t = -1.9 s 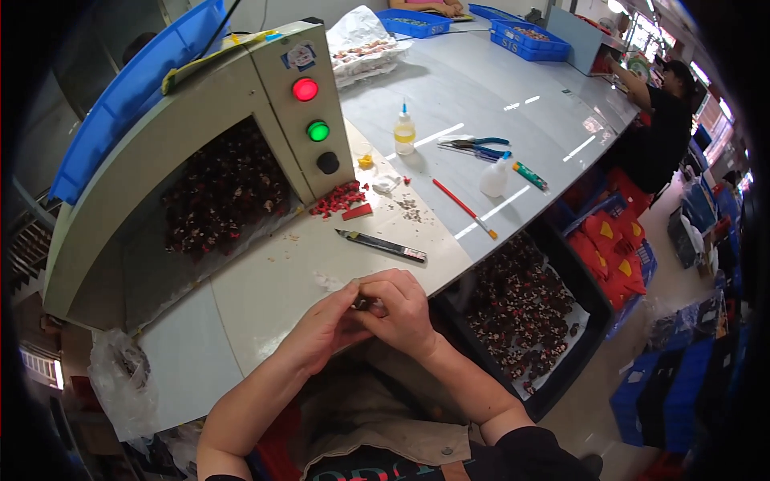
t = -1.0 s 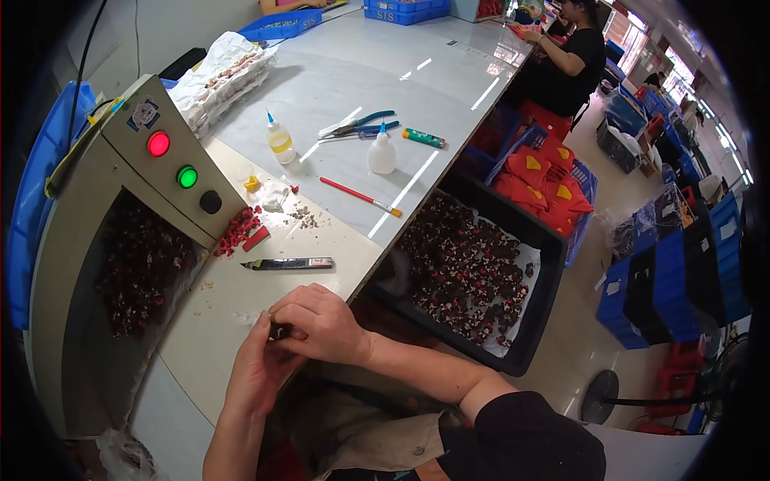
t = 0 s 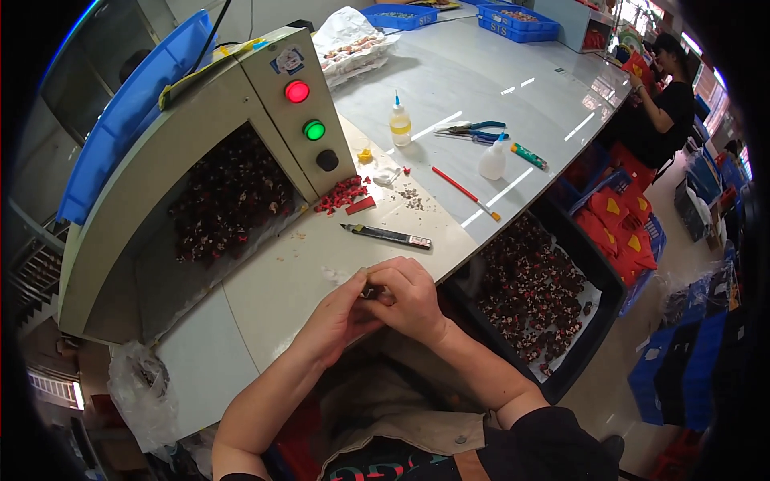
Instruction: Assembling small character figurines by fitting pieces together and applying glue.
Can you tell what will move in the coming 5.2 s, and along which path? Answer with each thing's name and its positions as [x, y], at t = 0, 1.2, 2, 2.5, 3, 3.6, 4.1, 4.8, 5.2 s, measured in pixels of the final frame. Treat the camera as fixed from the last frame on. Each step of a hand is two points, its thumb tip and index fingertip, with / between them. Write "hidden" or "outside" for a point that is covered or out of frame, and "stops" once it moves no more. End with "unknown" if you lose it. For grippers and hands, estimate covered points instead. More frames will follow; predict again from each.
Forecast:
small brown character figurine: [371, 291] [399, 375] [393, 371] [393, 380] [398, 380] [399, 380] [404, 380] hidden hidden
left hand: [357, 272]/[382, 282] [386, 358]/[412, 368] [377, 354]/[403, 368] [401, 383]/[398, 369] [410, 385]/[400, 369] [411, 385]/[399, 368] [385, 380]/[395, 369] [349, 383]/[361, 374] [231, 225]/[230, 218]
right hand: [364, 299]/[373, 282] [396, 380]/[401, 364] [390, 381]/[399, 362] [411, 395]/[414, 356] [414, 395]/[413, 359] [412, 394]/[404, 376] [412, 396]/[410, 369] [516, 299]/[523, 285] [405, 359]/[403, 351]

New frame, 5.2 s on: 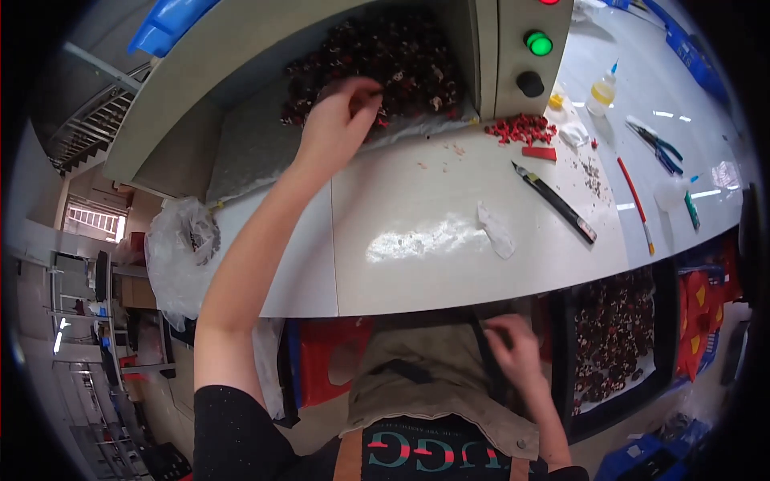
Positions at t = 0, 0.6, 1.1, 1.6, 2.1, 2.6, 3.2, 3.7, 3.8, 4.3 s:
left hand: [375, 102]/[375, 94] [363, 76]/[355, 64] [474, 345]/[495, 327] [482, 349]/[501, 339] [482, 345]/[496, 336] [480, 343]/[495, 335] [482, 361]/[493, 338] [475, 367]/[494, 344] [474, 368]/[494, 344] [482, 367]/[496, 331]
right hand: [494, 331]/[498, 322] [481, 341]/[484, 333] [496, 386]/[521, 355] [482, 379]/[503, 364] [485, 376]/[501, 362] [489, 376]/[503, 362] stops

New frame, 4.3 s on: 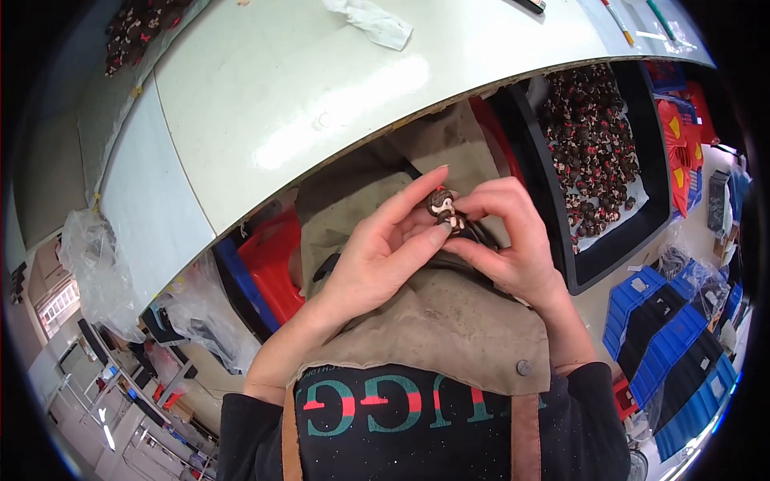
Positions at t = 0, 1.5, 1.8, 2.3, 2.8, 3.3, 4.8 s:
small brown figurine with red bow: [445, 212] [443, 210] [443, 211] [449, 219] [453, 223] [460, 229] [440, 229]
left hand: [439, 230]/[440, 172] [411, 194]/[455, 188] [414, 198]/[450, 189] [429, 213]/[449, 187] [444, 228]/[454, 191] [453, 241]/[455, 192] [430, 228]/[457, 198]
right hand: [453, 248]/[467, 205] [458, 231]/[453, 190] [458, 231]/[447, 187] [472, 223]/[459, 194] [478, 225]/[468, 199] [481, 235]/[464, 203] [447, 244]/[444, 201]

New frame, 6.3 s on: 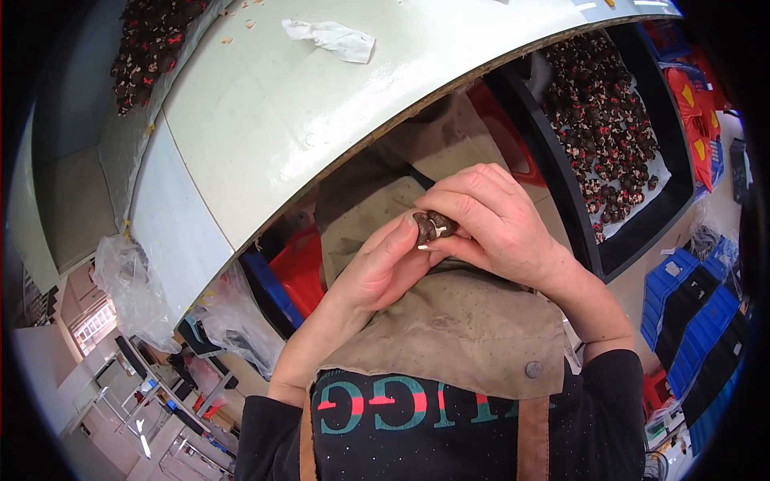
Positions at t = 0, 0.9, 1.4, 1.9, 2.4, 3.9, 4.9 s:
small brown figurine with red bow: [434, 226] [444, 236] [448, 236] [452, 236] [454, 236] [448, 229] [431, 218]
right hand: [435, 240]/[430, 203] [477, 232]/[453, 212] [482, 236]/[458, 215] [473, 234]/[474, 221] [487, 235]/[467, 218] [529, 191]/[518, 177] unknown

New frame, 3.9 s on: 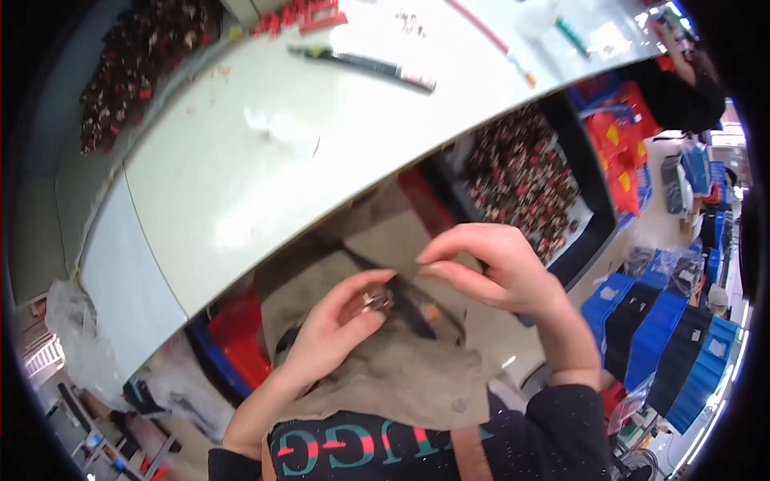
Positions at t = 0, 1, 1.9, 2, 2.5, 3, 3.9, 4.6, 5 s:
small brown figurine with red bow: [377, 301] [361, 293] [356, 289] [352, 289] [354, 295] [354, 296] [353, 299] stops
white glue bottle with blue nozzle: [535, 17] [543, 16] [448, 297] [441, 302] [426, 299] [424, 300] [430, 303] [424, 311] [425, 314]
left hand: [385, 321]/[388, 275] [371, 326]/[363, 258] [358, 309]/[370, 258] [350, 307]/[369, 257] [342, 311]/[374, 262] unknown
right hand: [445, 266]/[435, 256] [548, 20]/[546, 16] [469, 333]/[494, 267] [466, 340]/[491, 272] [447, 327]/[471, 276] [447, 328]/[471, 277] [447, 330]/[473, 280] [435, 339]/[462, 292] [434, 340]/[463, 295]

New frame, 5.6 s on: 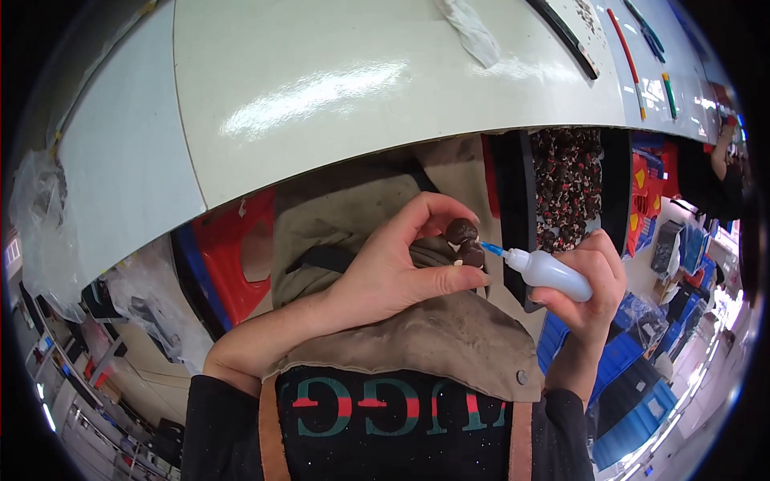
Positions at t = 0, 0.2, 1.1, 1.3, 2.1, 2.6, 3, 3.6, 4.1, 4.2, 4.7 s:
small brown figurine with red bow: [466, 244] [465, 245] [474, 194] [570, 146] [542, 76] [527, 83] [528, 85] [533, 86] [534, 91] [536, 91] hidden
white glue bottle with blue nozzle: [550, 273] [549, 273] [652, 168] [669, 81] [671, 76] [671, 76] [671, 76] [671, 76] [671, 76] [671, 76] hidden
left hand: [471, 283]/[466, 216] [472, 284]/[467, 222] [491, 228]/[485, 157] [594, 136]/[560, 124] [538, 24]/[546, 70] [548, 40]/[530, 78] [564, 43]/[529, 80] [561, 49]/[537, 88] [564, 53]/[531, 85] [566, 54]/[532, 84] [571, 71]/[555, 100]
right hand: [519, 304]/[558, 262] [519, 304]/[557, 261] [645, 175]/[643, 160] [660, 77]/[662, 74] [521, 103]/[566, 47] [504, 100]/[542, 58] [504, 98]/[543, 58] [505, 97]/[550, 60] [509, 97]/[549, 64] [513, 95]/[550, 65] [512, 86]/[537, 64]

